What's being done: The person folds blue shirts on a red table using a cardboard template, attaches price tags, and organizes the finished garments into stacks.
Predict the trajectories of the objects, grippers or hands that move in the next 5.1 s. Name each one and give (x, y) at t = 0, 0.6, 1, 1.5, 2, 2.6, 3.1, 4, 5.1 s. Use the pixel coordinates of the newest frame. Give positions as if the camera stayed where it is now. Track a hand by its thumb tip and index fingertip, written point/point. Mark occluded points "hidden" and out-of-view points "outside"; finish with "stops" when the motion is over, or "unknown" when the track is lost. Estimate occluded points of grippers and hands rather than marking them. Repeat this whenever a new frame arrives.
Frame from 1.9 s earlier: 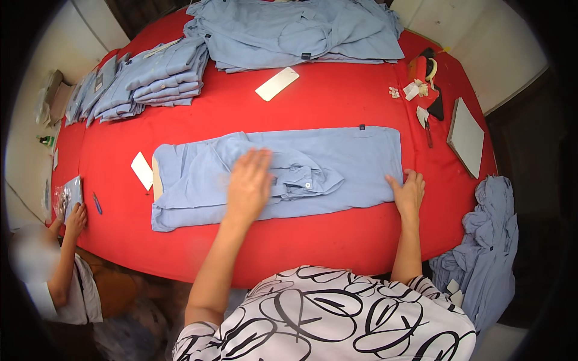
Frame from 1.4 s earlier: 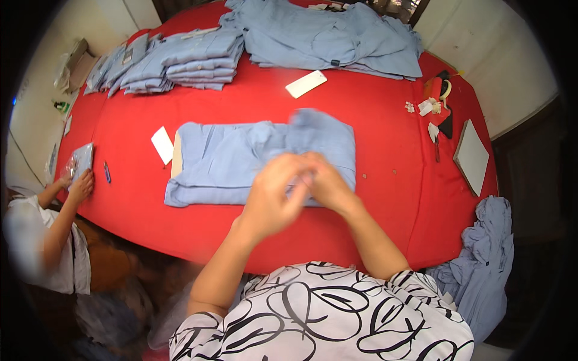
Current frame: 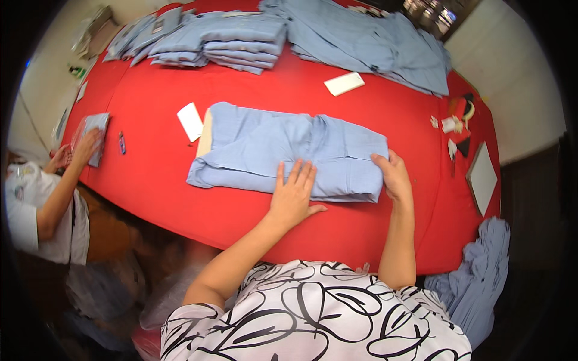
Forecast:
light blue shirt folded around cardboard: (289, 155) (235, 164) (261, 188) (257, 184) (285, 153) (317, 139) (321, 142) (322, 143) (318, 147)
navy and white price tag: (191, 122) (191, 122) (209, 139) (208, 135) (217, 155) (287, 214) stops
left hand: (322, 205)/(312, 169) (245, 188)/(254, 180) (227, 202)/(229, 209) (215, 174)/(205, 170) (267, 202)/(252, 191) (274, 181)/(271, 164) (287, 189)/(289, 180) (320, 177)/(328, 167) (280, 181)/(271, 181)
right hand: (370, 154)/(368, 150) (263, 148)/(269, 125) (271, 141)/(270, 121) (254, 136)/(255, 124) (288, 172)/(280, 147) (313, 185)/(312, 163) (319, 167)/(315, 165) (347, 198)/(351, 195) (347, 189)/(353, 190)

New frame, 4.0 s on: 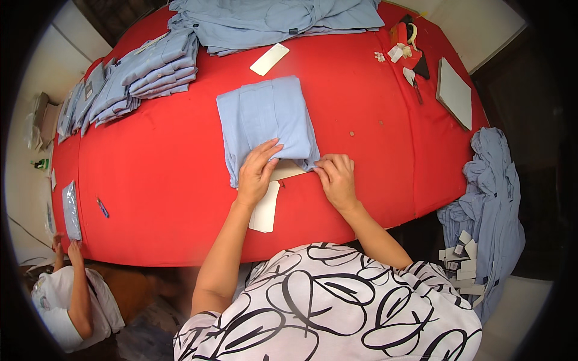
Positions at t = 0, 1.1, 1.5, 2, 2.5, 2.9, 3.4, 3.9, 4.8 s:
light blue shirt folded around cardboard: (267, 128) (268, 133) (269, 133) (269, 142) (296, 150) (299, 166) (296, 169) (300, 166) (298, 163)
navy and white price tag: (265, 208) (265, 208) (265, 208) (265, 208) (304, 199) (321, 175) (320, 177) (320, 177) (319, 169)
left hand: (279, 161)/(283, 148) (246, 180)/(239, 183) (244, 178)/(231, 183) (243, 183)/(223, 170) (222, 147)/(212, 110) (251, 122)/(248, 119) (250, 126)/(246, 126) (284, 121)/(279, 115) (313, 164)/(303, 148)
right hand: (317, 170)/(319, 165) (314, 160)/(322, 159) (313, 163)/(324, 159) (315, 172)/(321, 142) (386, 143)/(368, 120) (325, 114)/(325, 110) (261, 126)/(259, 123) (305, 120)/(304, 117) (327, 162)/(335, 161)

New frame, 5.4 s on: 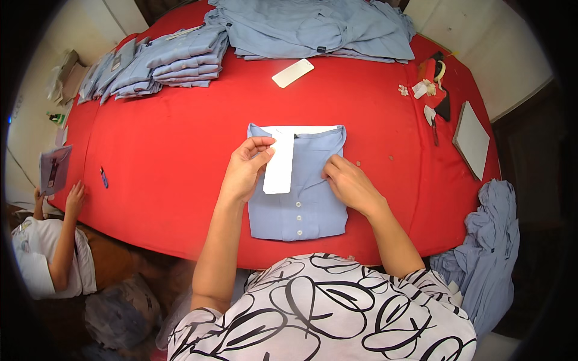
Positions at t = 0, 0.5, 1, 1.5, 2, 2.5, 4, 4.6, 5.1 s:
light blue shirt folded around cardboard: (297, 183) (297, 183) (297, 183) (297, 183) (296, 182) (296, 183) (164, 141) (157, 139) (145, 131)
navy and white price tag: (279, 162) (296, 184) (297, 188) (298, 195) (292, 200) (292, 200) (151, 153) (143, 151) (134, 141)
light blue buttoned shirt with tag: (312, 27) (312, 27) (312, 27) (312, 27) (312, 27) (312, 27) (312, 27) (309, 23) (306, 45)
left hand: (272, 148)/(272, 142) (286, 176)/(283, 169) (290, 175)/(282, 161) (296, 175)/(295, 195) (323, 147)/(314, 128) (322, 126)/(313, 114) (134, 116)/(139, 105) (136, 110)/(137, 104) (261, 155)/(260, 129)
right hand: (333, 177)/(328, 174) (320, 151)/(321, 150) (308, 185)/(311, 171) (307, 187)/(304, 169) (342, 132)/(339, 128) (338, 126)/(342, 124) (183, 116)/(183, 98) (300, 47)/(303, 45) (310, 141)/(309, 141)

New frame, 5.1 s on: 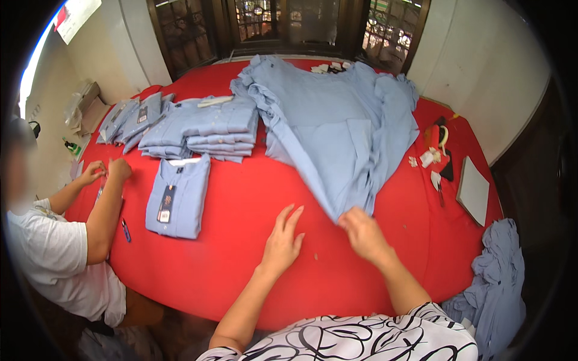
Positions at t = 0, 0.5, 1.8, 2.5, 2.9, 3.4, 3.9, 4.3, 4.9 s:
light blue buttoned shirt with tag: (336, 131) (325, 240) (302, 263) (305, 249) stops
left hand: (299, 233)/(301, 212) (279, 293)/(287, 280) (193, 261)/(207, 247) (244, 294)/(238, 282) (244, 300)/(238, 287) stops
right hand: (345, 223)/(343, 223) (384, 261)/(381, 255) (417, 203)/(413, 188) (399, 184)/(415, 178) (397, 155)/(412, 150) (403, 135)/(401, 136) (391, 172)/(399, 158) (384, 155)/(393, 144) (398, 154)/(411, 148)

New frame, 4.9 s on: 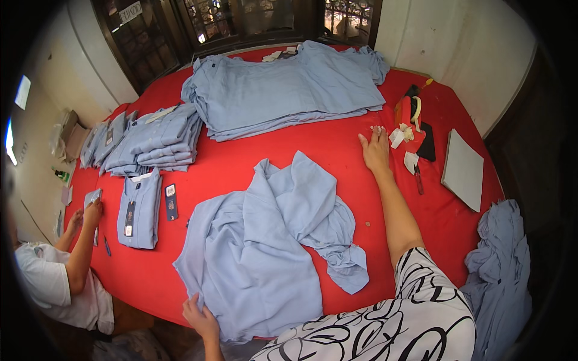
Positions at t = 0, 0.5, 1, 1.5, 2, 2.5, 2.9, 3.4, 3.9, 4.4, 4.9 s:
light blue buttoned shirt with tag: (260, 253) (260, 253) (262, 250) (262, 252) (263, 251) (257, 259) (246, 290) outside (141, 212) (280, 269) (297, 263)
left hand: (202, 308)/(195, 296) (203, 308)/(196, 296) (204, 304)/(197, 291) (204, 307)/(196, 295) (200, 301)/(190, 289) (183, 296)/(180, 290) (159, 317)/(166, 303) unknown
right hand: (360, 136)/(378, 126) (365, 124)/(375, 116) (391, 164)/(387, 156) (372, 132)/(376, 122) (394, 234)/(389, 236) (346, 333)/(346, 325) (350, 303)/(346, 292) (497, 321)/(499, 300) unknown

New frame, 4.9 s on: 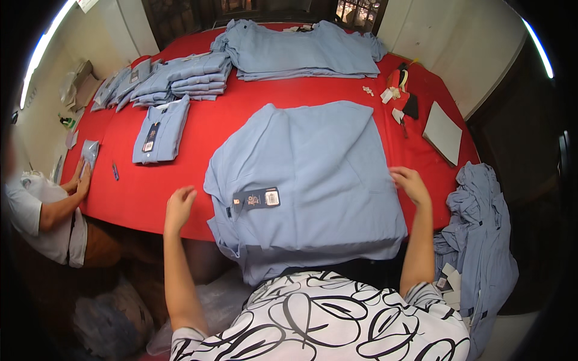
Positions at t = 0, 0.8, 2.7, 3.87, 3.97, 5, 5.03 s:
light blue buttoned shirt with tag: (303, 180) (312, 187) (295, 199) (290, 204) (290, 205) (286, 324) (286, 326)
left hand: (194, 192)/(191, 188) (246, 182)/(242, 168) (208, 253)/(208, 241) (219, 256)/(207, 248) (224, 254)/(214, 244) (93, 228)/(100, 204) (91, 216)/(99, 192)
right hand: (393, 174)/(389, 170) (356, 113)/(357, 106) (402, 221)/(401, 215) (396, 221)/(399, 212) (396, 222)/(398, 215) (501, 279)/(502, 264) (503, 270)/(503, 255)

